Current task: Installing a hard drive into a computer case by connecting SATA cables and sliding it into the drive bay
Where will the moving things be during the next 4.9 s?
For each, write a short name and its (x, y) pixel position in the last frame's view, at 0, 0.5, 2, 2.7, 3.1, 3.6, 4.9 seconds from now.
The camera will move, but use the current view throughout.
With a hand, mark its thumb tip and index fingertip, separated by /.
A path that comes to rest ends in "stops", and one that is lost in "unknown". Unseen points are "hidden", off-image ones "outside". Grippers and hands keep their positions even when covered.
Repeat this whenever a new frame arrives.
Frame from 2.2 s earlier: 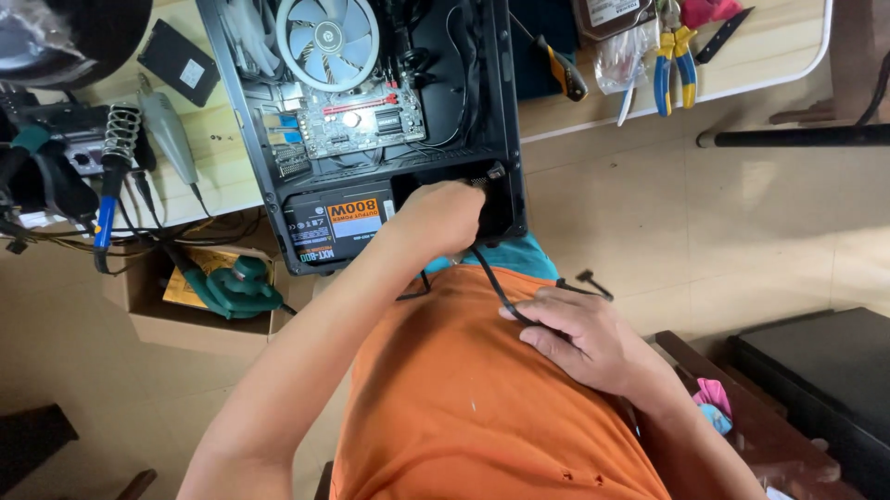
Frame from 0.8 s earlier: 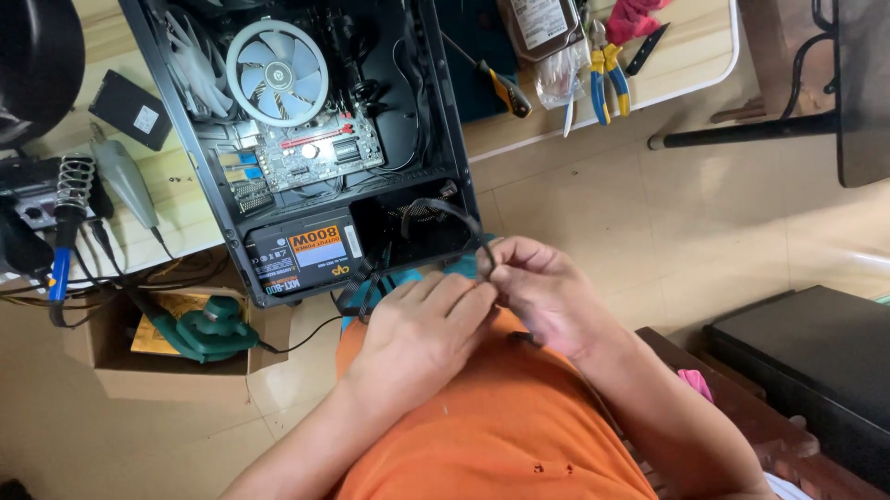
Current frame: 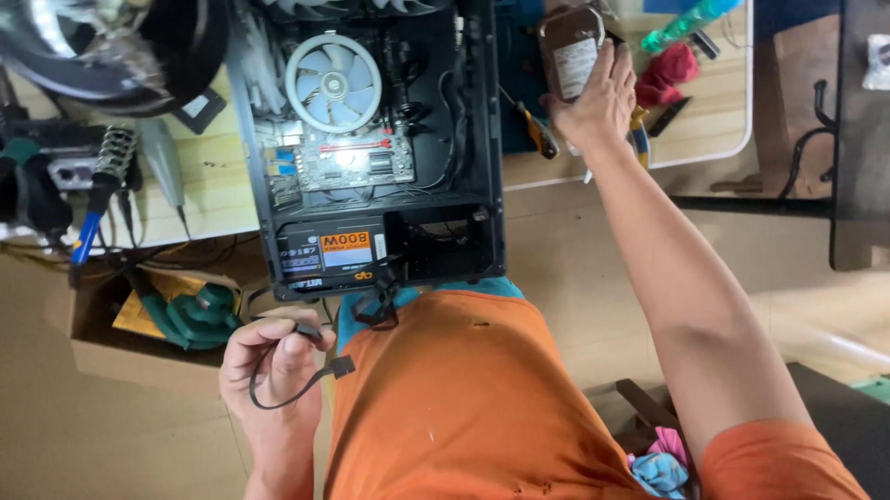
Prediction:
silver hard drive: (574, 53) (564, 48) (450, 303) (475, 314) (510, 297) (513, 294) (503, 287)
black SATA power cable: (299, 333) (272, 354) (385, 273) (383, 284) (280, 279) (415, 268) (458, 243)
left hand: (299, 344)/(288, 331) (278, 357)/(271, 345) (404, 276)/(408, 258) (405, 291)/(405, 272) (307, 282)/(302, 262) (425, 267)/(426, 255) (477, 253)/(500, 241)
right hand: (545, 97)/(613, 39) (538, 92)/(615, 27) (451, 337)/(511, 233) (469, 341)/(533, 248) (494, 333)/(556, 245) (493, 324)/(569, 238) (485, 334)/(561, 232)

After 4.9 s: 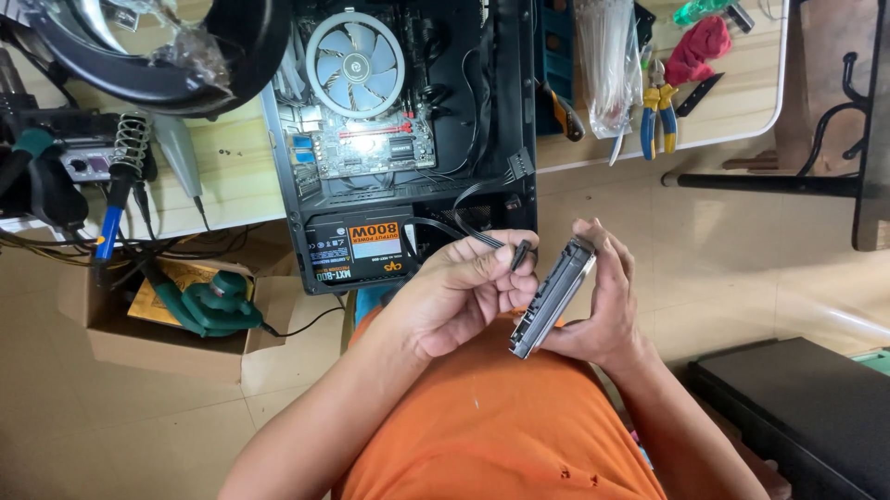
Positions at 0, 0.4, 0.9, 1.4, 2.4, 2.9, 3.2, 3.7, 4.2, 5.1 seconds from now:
silver hard drive: (552, 297) (534, 294) (519, 292) (532, 299) (548, 302) (546, 294) (543, 292) (538, 296) (539, 290) (614, 242)
black SATA power cable: (489, 242) (467, 241) (433, 240) (457, 245) (486, 242) (486, 233) (481, 231) (477, 232) (494, 215) (575, 147)
left hand: (510, 252)/(533, 240) (487, 250)/(510, 234) (449, 246)/(466, 219) (470, 265)/(481, 230) (513, 263)/(503, 284) (515, 254)/(507, 268) (508, 253)/(502, 264) (497, 257)/(496, 267) (508, 239)/(508, 251) (467, 261)/(477, 242)
right hand: (514, 332)/(595, 229) (501, 328)/(578, 225) (492, 329)/(555, 220) (503, 337)/(572, 229) (528, 324)/(587, 252) (536, 308)/(583, 245) (531, 312)/(576, 250) (536, 315)/(568, 257) (532, 311)/(581, 245) (576, 301)/(662, 204)

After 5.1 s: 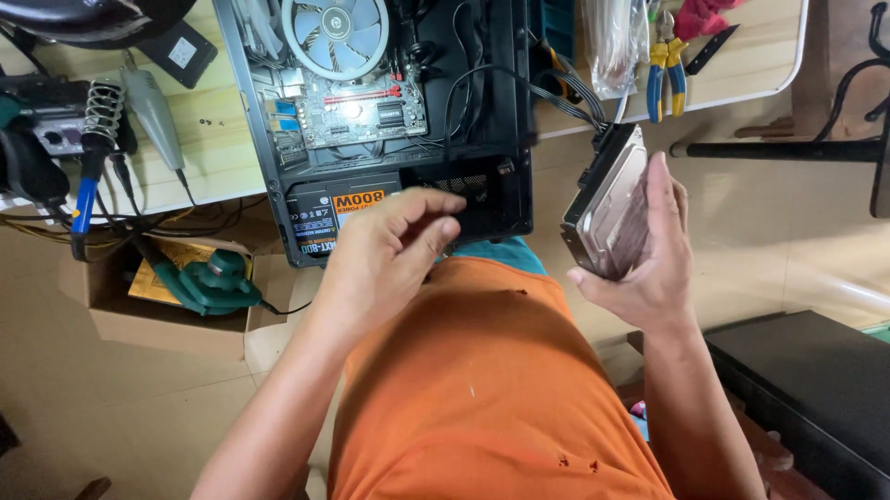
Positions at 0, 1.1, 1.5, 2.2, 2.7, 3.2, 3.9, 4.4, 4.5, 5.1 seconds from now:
silver hard drive: (612, 204) (693, 280) (710, 289) (601, 339) (685, 361) (672, 355) (657, 346) (648, 304) (638, 278) (574, 223)
black SATA power cable: (570, 100) (664, 171) (678, 179) (504, 271) (611, 269) (598, 270) (574, 270) (569, 219) (568, 189) (539, 134)
black SATA data cable: hidden (481, 196) (475, 257) (432, 260) (478, 270) (508, 245) (497, 254) (495, 240) stops
left hand: (453, 224)/(464, 204) (466, 219)/(472, 189) (483, 181)/(491, 179) (407, 185)/(422, 190) (495, 161)/(505, 171) (509, 179)/(513, 188) (475, 253)/(472, 254) (443, 199)/(445, 185) (433, 189)/(442, 180) (466, 199)/(486, 176)
right hand: (572, 268)/(664, 160) (647, 337)/(734, 241) (662, 347)/(741, 252) (614, 412)/(590, 286) (704, 430)/(666, 304) (695, 425)/(654, 301) (679, 415)/(642, 296) (646, 368)/(653, 254) (627, 343)/(659, 231) (546, 279)/(611, 183)

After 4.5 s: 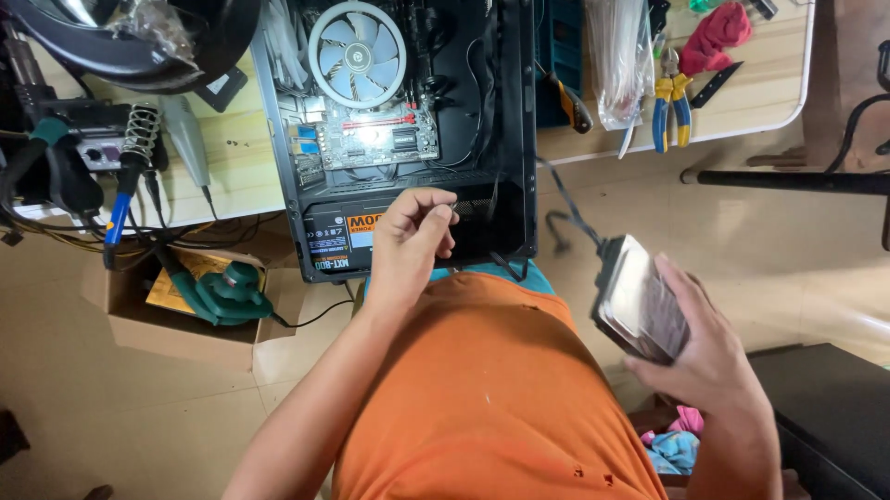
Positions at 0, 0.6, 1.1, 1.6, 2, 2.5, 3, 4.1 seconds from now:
silver hard drive: (642, 301) (580, 246) (612, 290) (612, 338) (619, 306) (573, 269) (544, 262) (501, 266)
black SATA power cable: (574, 212) (547, 160) (571, 195) (534, 260) (554, 218) (540, 188) (521, 183) (487, 184)
black SATA data cable: (506, 264) (506, 262) (495, 257) (499, 262) (487, 217) (508, 226) (483, 222) (471, 229)
left hand: (444, 209)/(453, 201) (475, 219)/(495, 198) (414, 215)/(419, 196) (439, 201)/(458, 187) (465, 214)/(490, 197) (486, 226)/(498, 220) (489, 235)/(497, 216) (477, 229)/(482, 223)
right hand: (631, 366)/(664, 256) (551, 299)/(616, 209) (575, 345)/(644, 253) (605, 387)/(633, 296) (610, 363)/(650, 266) (551, 316)/(612, 233) (512, 305)/(585, 231) (476, 293)/(541, 243)

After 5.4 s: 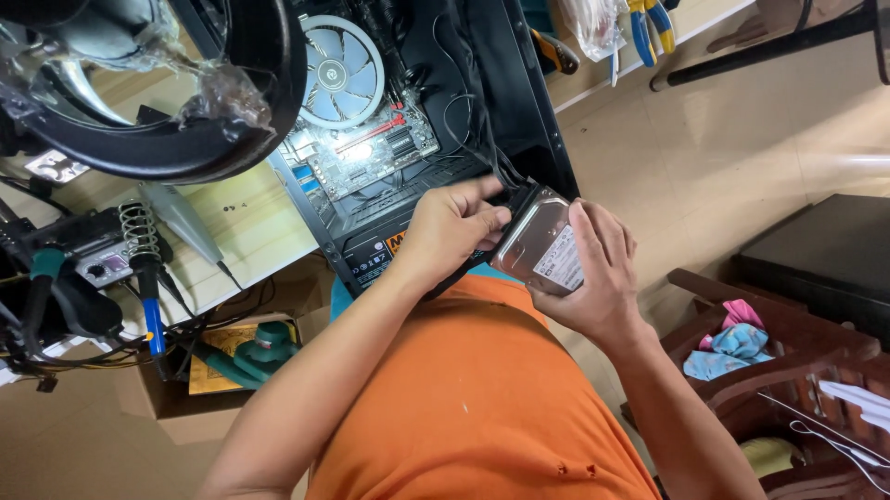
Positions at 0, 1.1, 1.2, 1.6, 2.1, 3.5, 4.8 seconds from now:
silver hard drive: (545, 243) (600, 197) (601, 198) (599, 201) (562, 224) (527, 245) (586, 267)
black SATA power cable: (501, 164) (498, 127) (501, 128) (501, 129) (494, 138) (465, 162) (527, 173)
black SATA data cable: (501, 208) (527, 224) (529, 224) (526, 225) hidden hidden hidden
left hand: (507, 214)/(508, 187) (485, 193)/(501, 175) (467, 190)/(484, 173) (439, 180)/(455, 164) (494, 176)/(513, 189) (485, 191)/(492, 207) (491, 184)/(495, 142)
right hand: (534, 275)/(575, 206) (631, 212)/(569, 192) (633, 211)/(570, 192) (625, 218)/(569, 195) (550, 296)/(574, 183) (513, 291)/(551, 204) (578, 334)/(607, 221)

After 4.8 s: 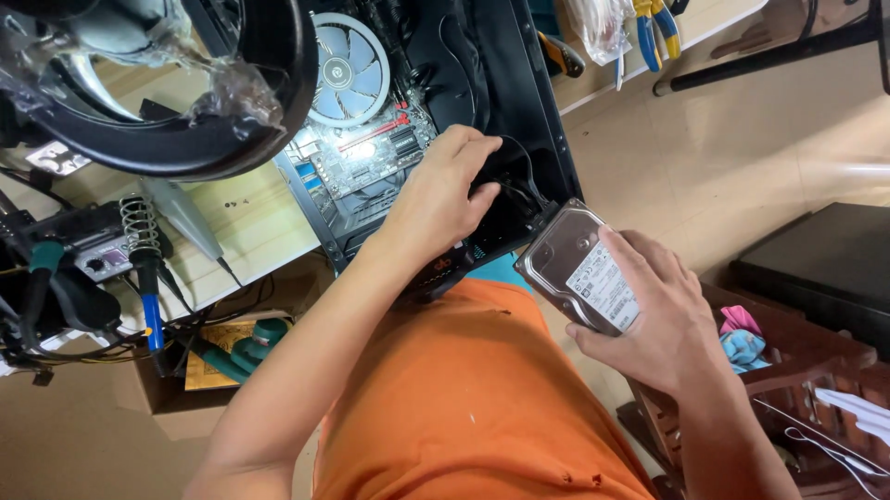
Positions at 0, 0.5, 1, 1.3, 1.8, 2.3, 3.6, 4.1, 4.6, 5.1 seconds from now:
silver hard drive: (587, 272) (602, 261) (613, 240) (606, 231) (563, 237) (527, 211) (516, 221) (533, 263) (540, 283) (548, 294)
black SATA power cable: (530, 178) (537, 196) (546, 175) (538, 177) hidden hidden hidden hidden hidden hidden
left hand: (494, 188)/(499, 146) (498, 240)/(480, 246) (485, 213)/(499, 212) (494, 224)/(498, 227) (468, 257)/(493, 214) (514, 249)/(508, 203) (501, 250)/(505, 215) (504, 249)/(511, 212) (520, 197)/(503, 209) (535, 184)/(529, 197)
right hand: (577, 339)/(608, 227) (589, 321)/(625, 220) (615, 284)/(617, 196) (605, 287)/(610, 196) (564, 295)/(577, 190) (514, 254)/(541, 208) (539, 231)/(532, 210) (562, 304)/(557, 288) (572, 319)/(566, 312) (571, 323)/(573, 317)

